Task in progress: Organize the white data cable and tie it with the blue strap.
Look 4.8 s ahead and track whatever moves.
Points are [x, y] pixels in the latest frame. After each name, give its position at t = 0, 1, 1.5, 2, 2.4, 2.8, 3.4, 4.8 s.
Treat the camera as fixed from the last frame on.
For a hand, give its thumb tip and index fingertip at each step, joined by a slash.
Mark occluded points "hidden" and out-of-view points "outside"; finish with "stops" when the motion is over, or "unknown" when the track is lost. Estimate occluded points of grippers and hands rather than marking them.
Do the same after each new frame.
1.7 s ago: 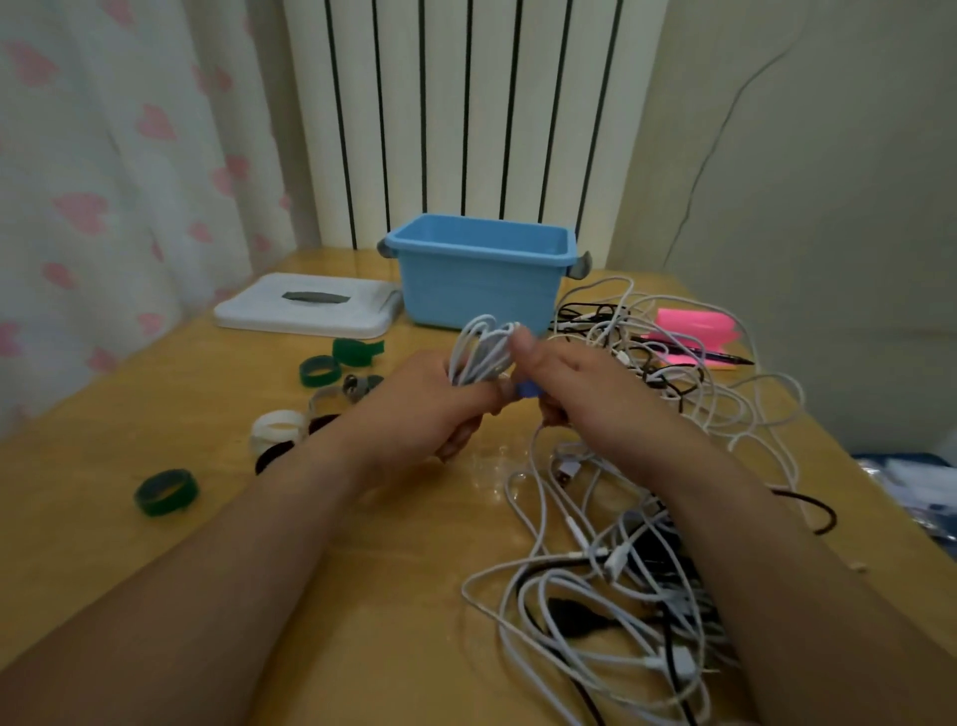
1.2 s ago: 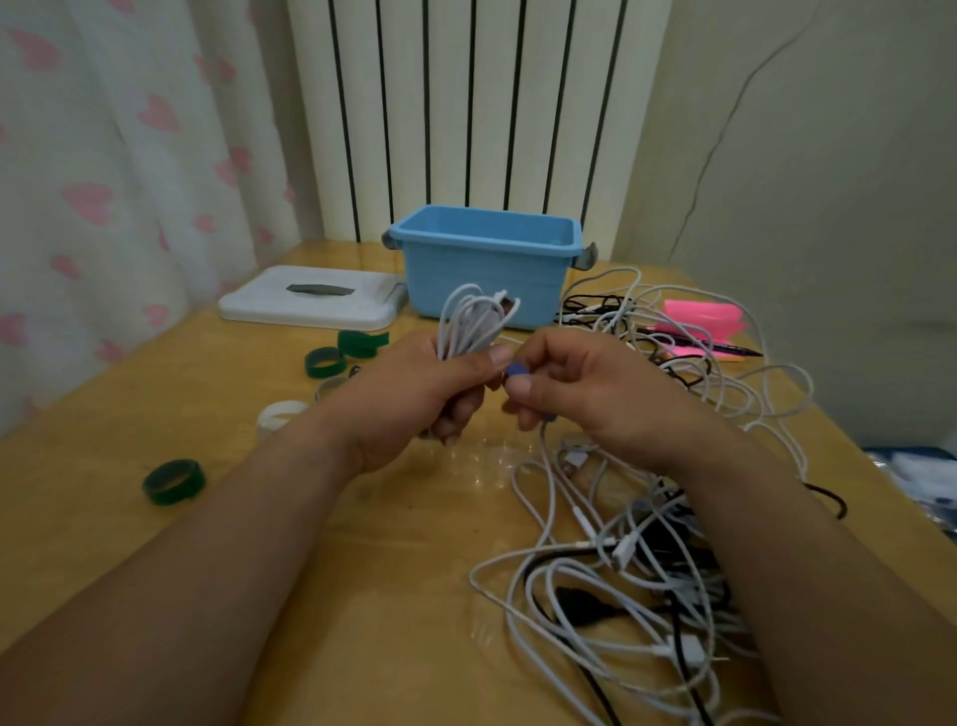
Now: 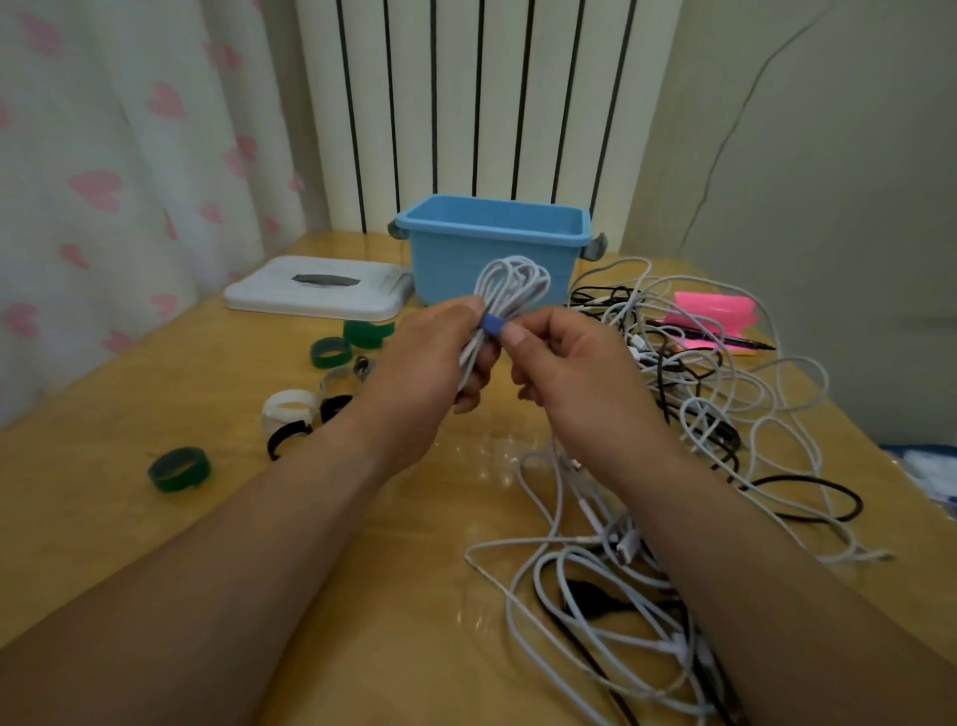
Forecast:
white data cable: [499, 304] [535, 302] [520, 303] [519, 295] [516, 309] [542, 305] [547, 302] [462, 320]
blue strap: [492, 323] [519, 312] [509, 317] [514, 309] [511, 309] [524, 305] [534, 306] [483, 321]
left hand: [473, 306]/[495, 341] [530, 351]/[522, 316] [510, 326]/[503, 328] [496, 298]/[509, 330] [500, 297]/[514, 353] [506, 295]/[521, 342] [504, 288]/[539, 346] [423, 326]/[442, 331]
right hand: [510, 330]/[506, 352] [528, 318]/[541, 350] [526, 328]/[521, 349] [525, 323]/[527, 341] [517, 327]/[505, 337] [527, 320]/[521, 335] [535, 316]/[530, 329] [482, 328]/[484, 330]

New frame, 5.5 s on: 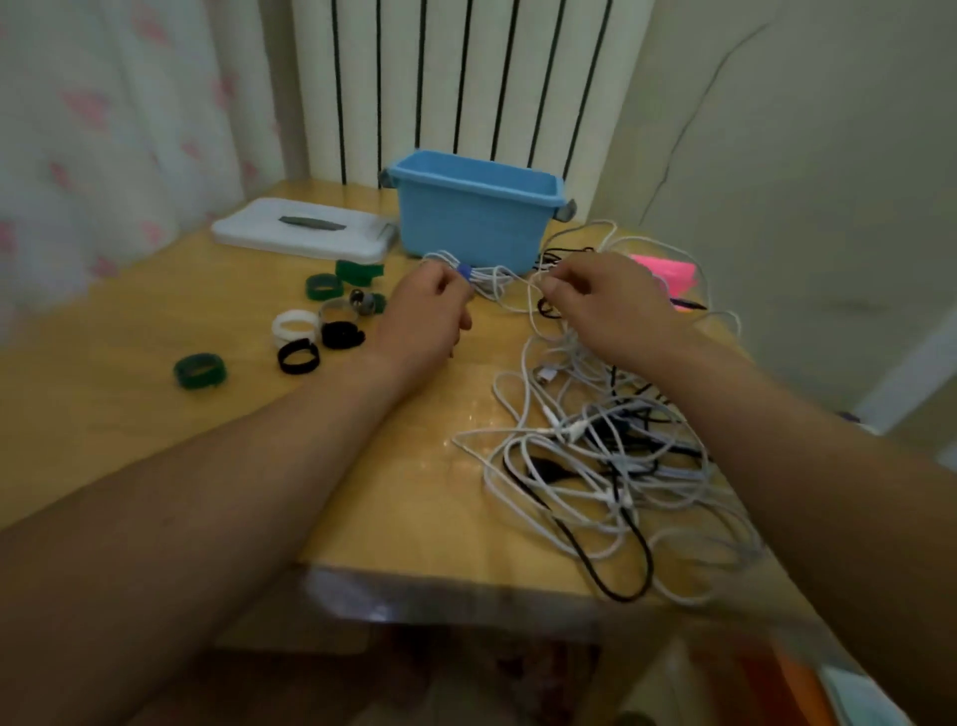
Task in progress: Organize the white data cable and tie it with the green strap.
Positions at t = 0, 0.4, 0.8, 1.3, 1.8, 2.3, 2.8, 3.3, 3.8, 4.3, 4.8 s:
white data cable: hidden hidden [617, 362] [640, 338] [630, 112] [541, 238] [514, 250] [541, 303] [538, 300] [524, 276] [519, 261]
left hand: [460, 279]/[463, 300] [587, 381]/[568, 385] [571, 347]/[572, 354] [618, 386]/[587, 380] [596, 85]/[583, 155] [531, 254]/[518, 170] [510, 326]/[510, 329] [495, 364]/[532, 350] [516, 360]/[535, 348] [503, 288]/[500, 320] [518, 302]/[519, 249]
right hand: [546, 278]/[546, 292] [610, 378]/[625, 397] [675, 354]/[672, 356] [688, 329]/[669, 346] [604, 228]/[616, 175] [535, 266]/[525, 290] [545, 265]/[537, 270] [553, 270]/[537, 288] [570, 263]/[550, 274] [542, 263]/[515, 279] [495, 274]/[495, 291]

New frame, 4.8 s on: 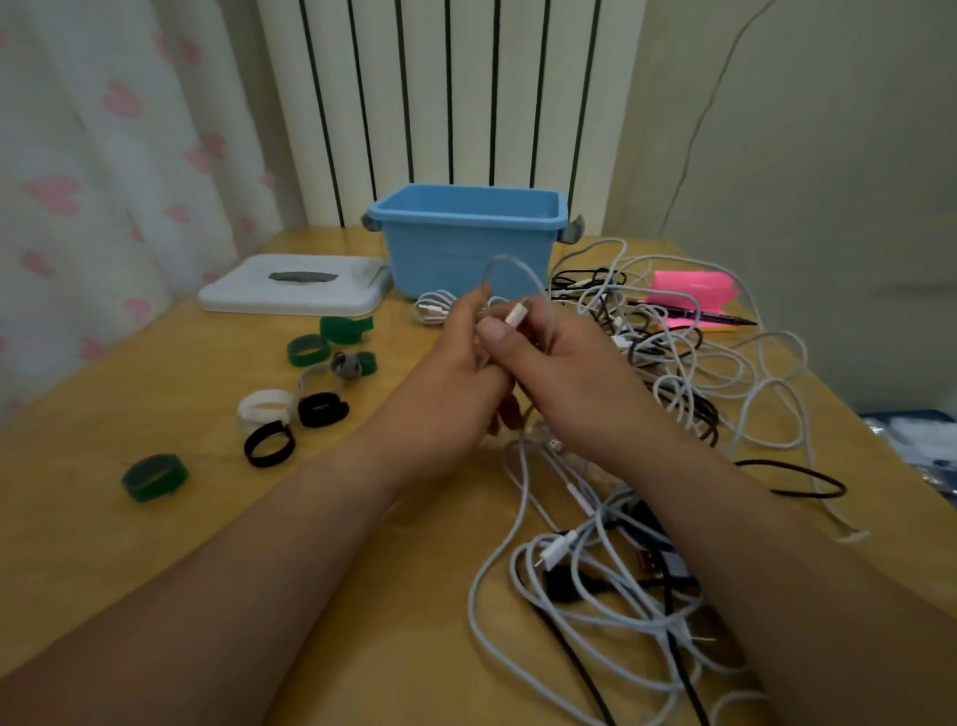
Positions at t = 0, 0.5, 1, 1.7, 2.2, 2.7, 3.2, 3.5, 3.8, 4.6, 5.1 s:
white data cable: [513, 307] [462, 315] [419, 387] [436, 308] [414, 317] [508, 360] [421, 309] [435, 322] [371, 303] [493, 351] [527, 354]
left hand: [517, 356]/[514, 291] [481, 299]/[514, 336] [392, 259]/[408, 291] [448, 277]/[448, 328] [417, 273]/[444, 298] [548, 370]/[541, 392] [455, 274]/[453, 325] [476, 292]/[493, 328] [372, 249]/[405, 278] [508, 382]/[531, 391] [538, 374]/[544, 356]
right hand: [484, 328]/[487, 347] [466, 371]/[454, 378] [517, 370]/[532, 363] [552, 301]/[547, 313] [490, 373]/[505, 376] [549, 336]/[531, 316] [541, 310]/[540, 321] [475, 375]/[482, 371] [503, 363]/[513, 368] [484, 378]/[493, 321] [530, 306]/[537, 329]

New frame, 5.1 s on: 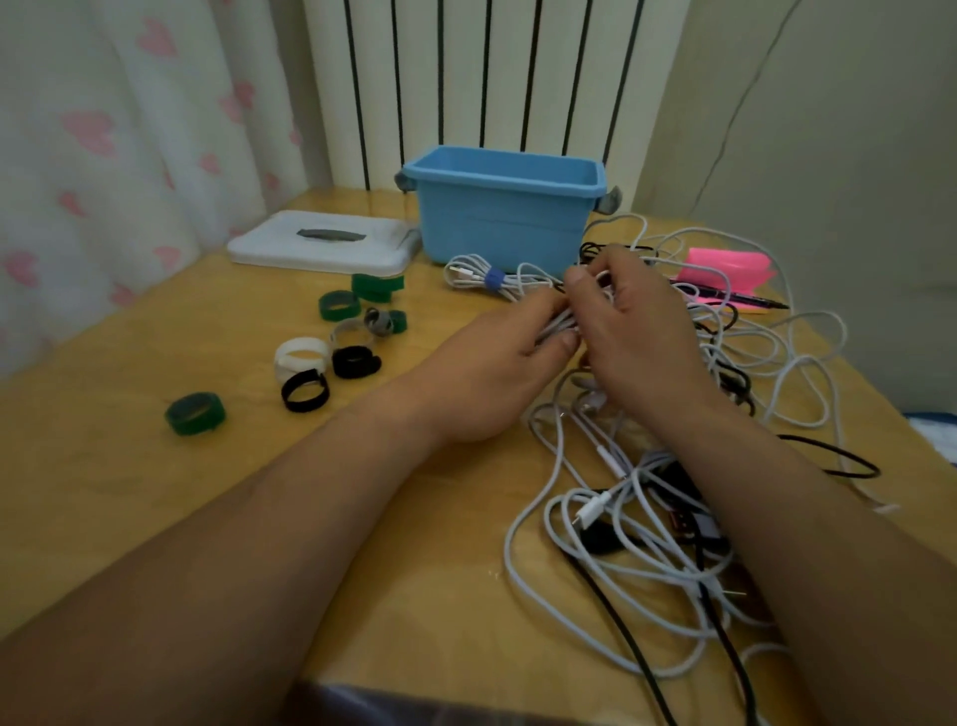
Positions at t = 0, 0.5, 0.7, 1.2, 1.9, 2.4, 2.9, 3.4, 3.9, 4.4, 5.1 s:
white data cable: [565, 317] [535, 274] [414, 199] [223, 106] [235, 171] [457, 240] [479, 245] [460, 243] [461, 251] [519, 270] [513, 270]
green strap: [396, 320] [396, 320] [397, 321] [398, 324] [400, 327] [499, 288] [503, 288] [508, 287] [514, 289] [484, 299] [506, 289]
left hand: [577, 337]/[581, 321] [538, 282]/[528, 331] [418, 204]/[439, 260] [263, 136]/[275, 182] [269, 198]/[271, 217] [480, 248]/[481, 281] [505, 271]/[508, 291] [489, 265]/[496, 285] [487, 269]/[482, 293] [497, 331]/[521, 350] [496, 267]/[520, 300]
right hand: [573, 268]/[577, 292] [541, 221]/[541, 285] [523, 224]/[521, 264] [381, 325]/[372, 327] [398, 324]/[395, 322] [501, 272]/[499, 296] [504, 292]/[503, 320] [522, 280]/[520, 338] [540, 294]/[532, 318] [502, 303]/[500, 320] [521, 280]/[523, 308]

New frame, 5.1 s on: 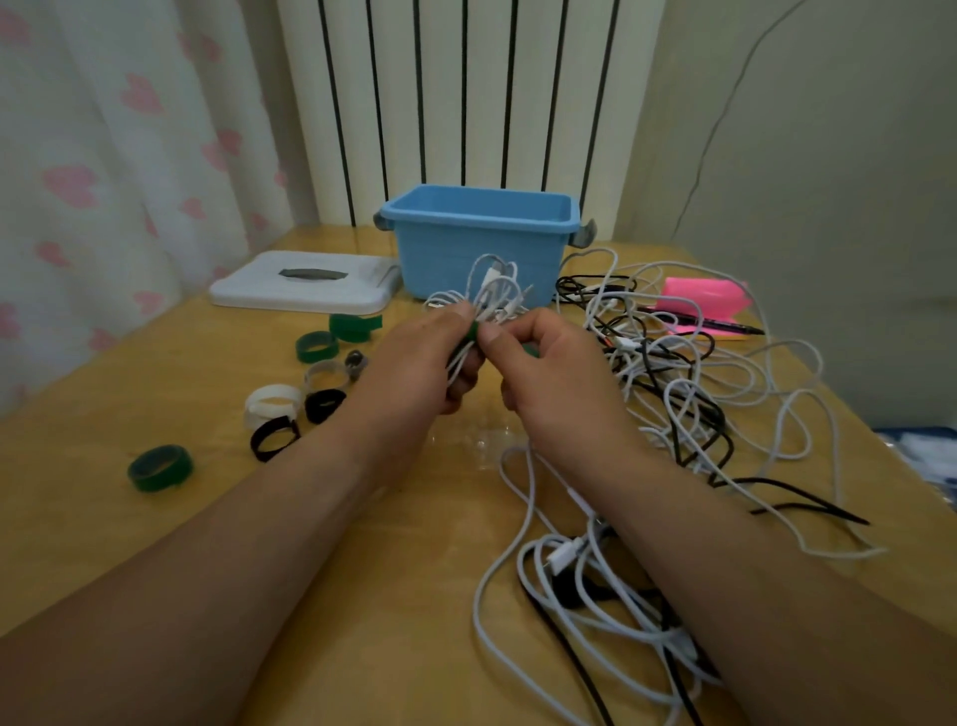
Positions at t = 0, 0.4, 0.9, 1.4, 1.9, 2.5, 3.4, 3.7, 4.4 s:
white data cable: [481, 311] [472, 310] [479, 318] [498, 290] [489, 303] [519, 286] [515, 310] [527, 296] hidden
left hand: [464, 308]/[490, 340] [456, 289]/[497, 316] [472, 285]/[512, 319] [473, 300]/[481, 334] [462, 292]/[483, 348] [490, 318]/[491, 350] [498, 304]/[519, 359] [495, 305]/[504, 346] [394, 310]/[411, 314]
right hand: [489, 321]/[492, 349] [482, 328]/[477, 327] [488, 328]/[482, 334] [492, 324]/[492, 330] [486, 328]/[495, 333] [511, 309]/[511, 329] [504, 306]/[512, 331] [506, 309]/[507, 334] [432, 347]/[435, 339]

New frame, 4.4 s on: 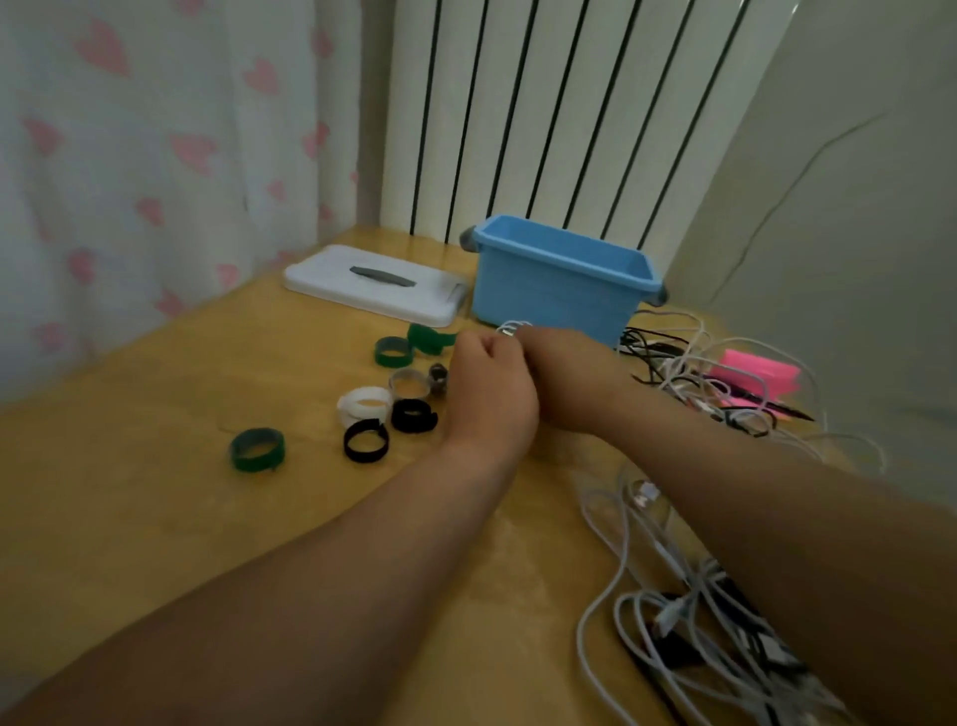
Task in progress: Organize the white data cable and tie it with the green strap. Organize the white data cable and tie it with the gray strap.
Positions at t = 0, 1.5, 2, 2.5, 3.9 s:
white data cable: hidden [856, 598] [833, 502] [843, 343] [822, 425]
left hand: [497, 335]/[511, 342] [735, 506]/[729, 519] [780, 463]/[756, 485] [760, 298]/[766, 341] [597, 436]/[575, 485]
right hand: [510, 374]/[514, 367] outside outside [853, 474]/[914, 394] [956, 446]/[946, 494]

